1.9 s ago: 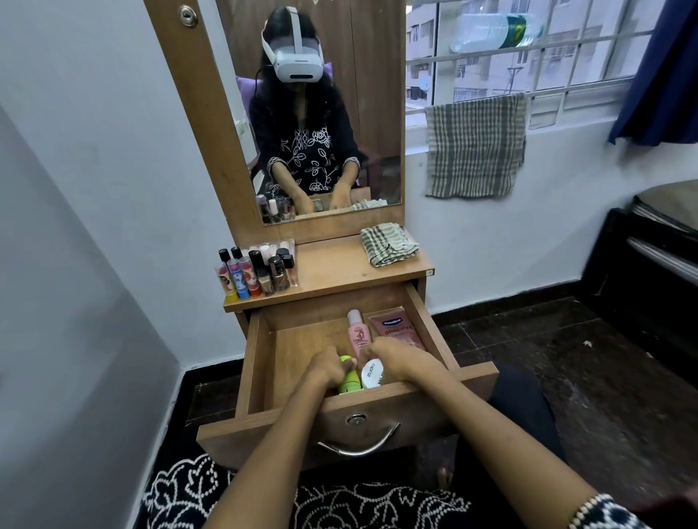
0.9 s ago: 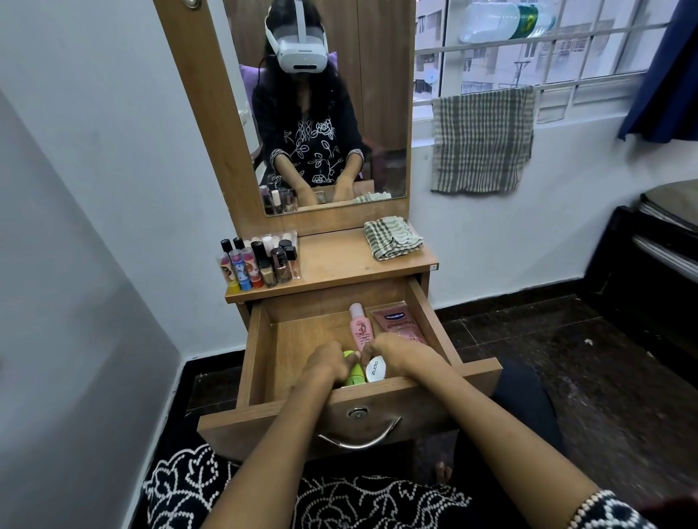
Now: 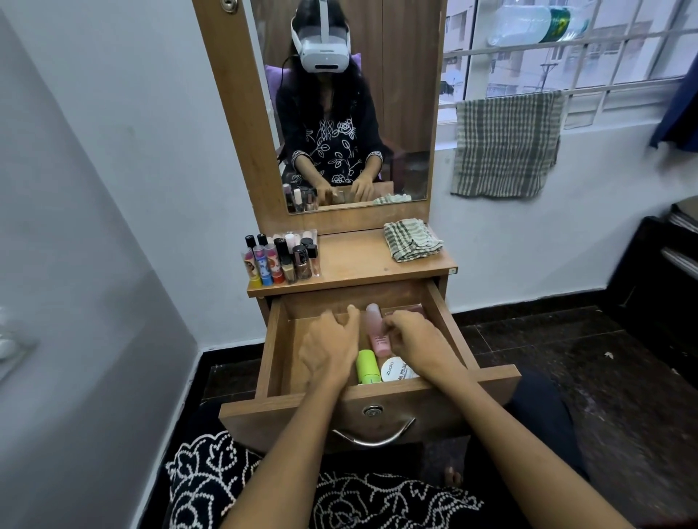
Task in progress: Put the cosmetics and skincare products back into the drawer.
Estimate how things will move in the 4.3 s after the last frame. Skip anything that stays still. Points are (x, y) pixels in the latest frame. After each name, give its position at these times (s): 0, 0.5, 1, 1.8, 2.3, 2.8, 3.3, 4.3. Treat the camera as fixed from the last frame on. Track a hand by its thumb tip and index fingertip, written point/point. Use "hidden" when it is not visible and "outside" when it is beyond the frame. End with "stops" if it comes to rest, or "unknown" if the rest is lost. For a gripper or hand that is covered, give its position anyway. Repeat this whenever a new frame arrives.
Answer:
yellow lip balm tube: (252, 268) (252, 268) hidden hidden (247, 262) (275, 351) (278, 363) (282, 384)
blue lip balm tube with purple cap: (263, 266) (263, 266) (263, 266) (259, 268) (252, 252) (289, 347) (294, 372) (295, 379)
left hand: (349, 303)/(341, 326) (260, 269)/(251, 270) (248, 272)/(245, 235) (240, 259)/(245, 250) (234, 245)/(239, 237) (273, 333)/(283, 319) (280, 363)/(284, 355) (287, 377)/(288, 370)
right hand: (394, 341)/(380, 333) (380, 329)/(340, 320) (267, 255)/(255, 225) (256, 252)/(252, 243) (247, 240)/(242, 235) (284, 342)/(278, 322) (289, 374)/(286, 358) (293, 388)/(288, 373)

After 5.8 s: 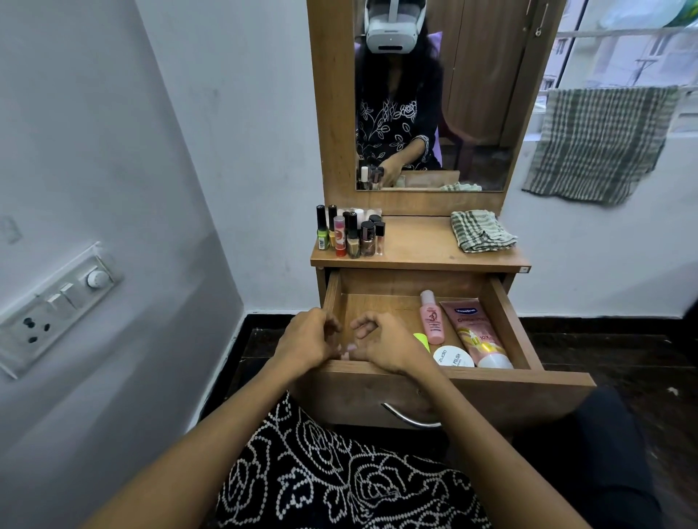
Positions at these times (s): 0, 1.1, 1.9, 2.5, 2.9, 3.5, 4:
green nail polish with black cap: (322, 228) (322, 228) (306, 212) (342, 290) (340, 320) (339, 328) (338, 329)
yellow nail polish with black cap: (333, 225) hidden (318, 211) (356, 292) (353, 321) (352, 327) (352, 327)
left hand: (344, 345)/(341, 327) (318, 207)/(317, 182) (297, 191)/(302, 184) (344, 268)/(348, 261) (342, 304)/(343, 298) (340, 319)/(342, 312) (340, 320)/(338, 312)
right hand: (342, 350)/(348, 328) (329, 199)/(328, 189) (321, 189)/(317, 182) (355, 273)/(347, 261) (353, 309)/(347, 298) (351, 321)/(344, 311) (352, 326)/(345, 311)

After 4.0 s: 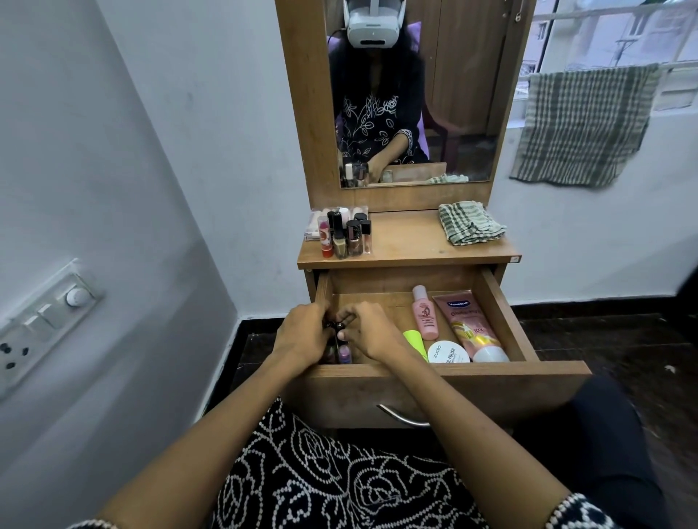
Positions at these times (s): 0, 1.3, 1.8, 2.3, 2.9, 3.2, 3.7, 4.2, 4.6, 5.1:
red lip balm tube with pink cap: (326, 239) (326, 239) (326, 239) (324, 232) (355, 342) (356, 347) (358, 354) hidden hidden hidden
gold nail polish with black cap: (339, 237) (339, 237) (340, 239) (343, 229) (368, 323) (364, 335) stops
left hand: (331, 326)/(328, 318) (314, 221)/(311, 195) (319, 224)/(318, 214) (319, 205)/(320, 201) (362, 329)/(361, 326) (363, 339)/(363, 333) (360, 341)/(359, 337) (365, 345)/(364, 345) (365, 345)/(364, 342) (367, 351)/(362, 340)
right hand: (343, 331)/(335, 316) (335, 213)/(332, 185) (343, 215)/(331, 215) (345, 213)/(337, 208) (370, 312)/(364, 306) (372, 325)/(359, 322) (369, 333)/(352, 330) (371, 334)/(353, 331) (361, 331)/(351, 327) (357, 320)/(355, 322)

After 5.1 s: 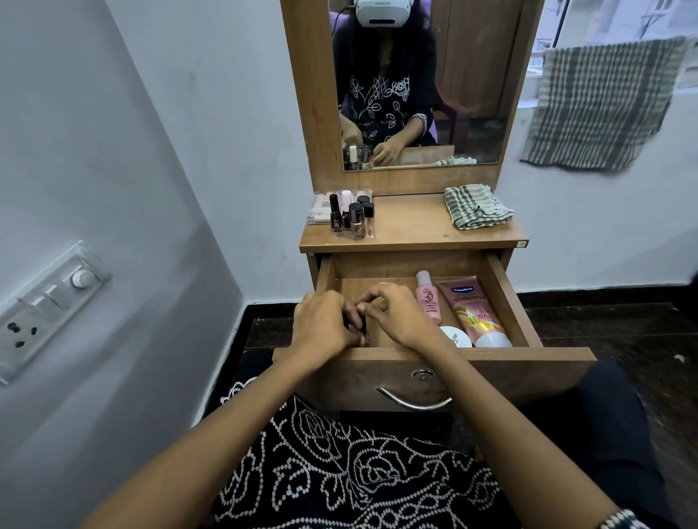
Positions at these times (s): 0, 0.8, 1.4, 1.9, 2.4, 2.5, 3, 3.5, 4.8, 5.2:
dark nail polish with black cap: (335, 213) (335, 213) (336, 214) (323, 209) (376, 299) (377, 302) (375, 320) (375, 327) stops
black nail polish with white cap: (346, 208) (346, 208) (344, 207) (338, 203) (393, 295) (393, 299) (391, 317) (391, 324) (390, 317) (390, 317)
left hand: (368, 334)/(362, 323) (329, 228)/(326, 228) (332, 198)/(331, 193) (321, 185)/(320, 186) (378, 283)/(378, 275) (381, 286)/(378, 277) (380, 304)/(376, 298) (377, 310)/(374, 304) (363, 253)/(364, 244) (358, 212)/(346, 195)
right hand: (359, 304)/(357, 306) (376, 216)/(368, 209) (344, 191)/(342, 179) (341, 184)/(326, 176) (401, 284)/(384, 272) (399, 290)/(381, 281) (397, 307)/(387, 300) (394, 315)/(387, 308) (405, 229)/(395, 224) (358, 183)/(356, 184)

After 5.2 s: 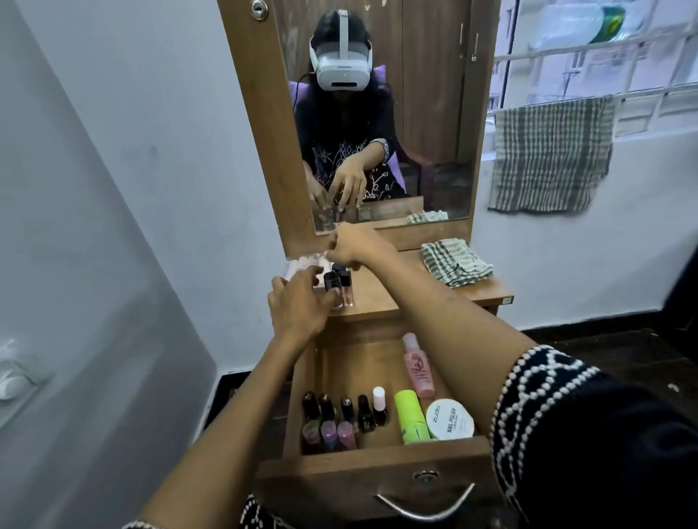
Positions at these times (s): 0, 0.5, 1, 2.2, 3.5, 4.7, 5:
glitter nail polish with wide dark cap: (334, 290) (325, 287) (348, 338) (370, 422) (361, 433) stops
glitter nail polish with wide dark cap: (339, 269) (335, 272) (361, 305) hidden (380, 434) stops
slim peach lip gloss with black cap: (347, 288) (347, 288) (347, 288) (347, 288) (347, 288) (353, 287) (393, 337)
left hand: (333, 282)/(319, 263) (326, 280)/(316, 270) (349, 333)/(346, 323) (365, 410)/(365, 403) (353, 383)/(371, 376) (345, 268)/(351, 270) (396, 327)/(396, 320)
right hand: (331, 251)/(330, 251) (324, 258)/(325, 248) (360, 281)/(358, 280) (378, 432)/(373, 421) (378, 404)/(383, 376) (354, 304)/(355, 299) (390, 360)/(383, 339)

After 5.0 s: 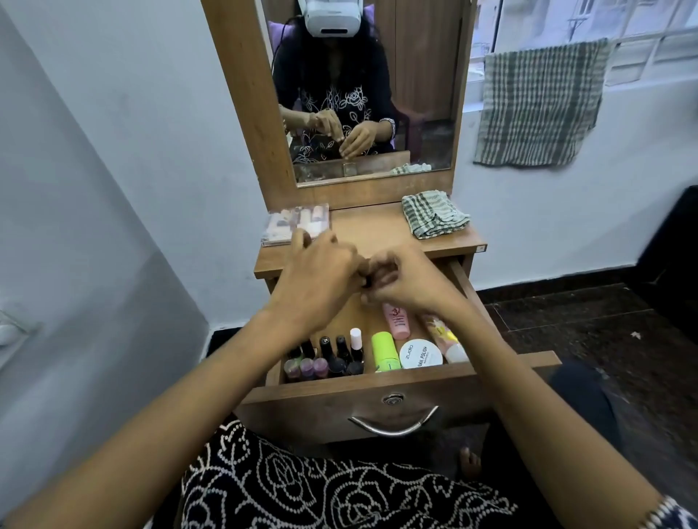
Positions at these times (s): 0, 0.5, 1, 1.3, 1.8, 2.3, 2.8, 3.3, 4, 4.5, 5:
slim peach lip gloss with black cap: (366, 279) (359, 343) hidden hidden hidden hidden hidden hidden hidden hidden hidden
left hand: (369, 270)/(370, 264) (351, 331)/(361, 326) (348, 338)/(360, 339) (350, 340)/(356, 342) (350, 343)/(361, 342) (350, 343)/(360, 342) (351, 342)/(363, 338) (356, 327)/(362, 320) (290, 228)/(263, 208) (300, 226)/(258, 219) (299, 232)/(263, 223)
right hand: (365, 302)/(358, 282) (360, 354)/(353, 336) (361, 354)/(352, 339) (363, 351)/(353, 339) (365, 349)/(351, 337) (363, 354)/(351, 341) (364, 347)/(353, 337) (359, 324)/(354, 298) (313, 229)/(330, 202) (301, 225)/(337, 202) (303, 230)/(326, 211)

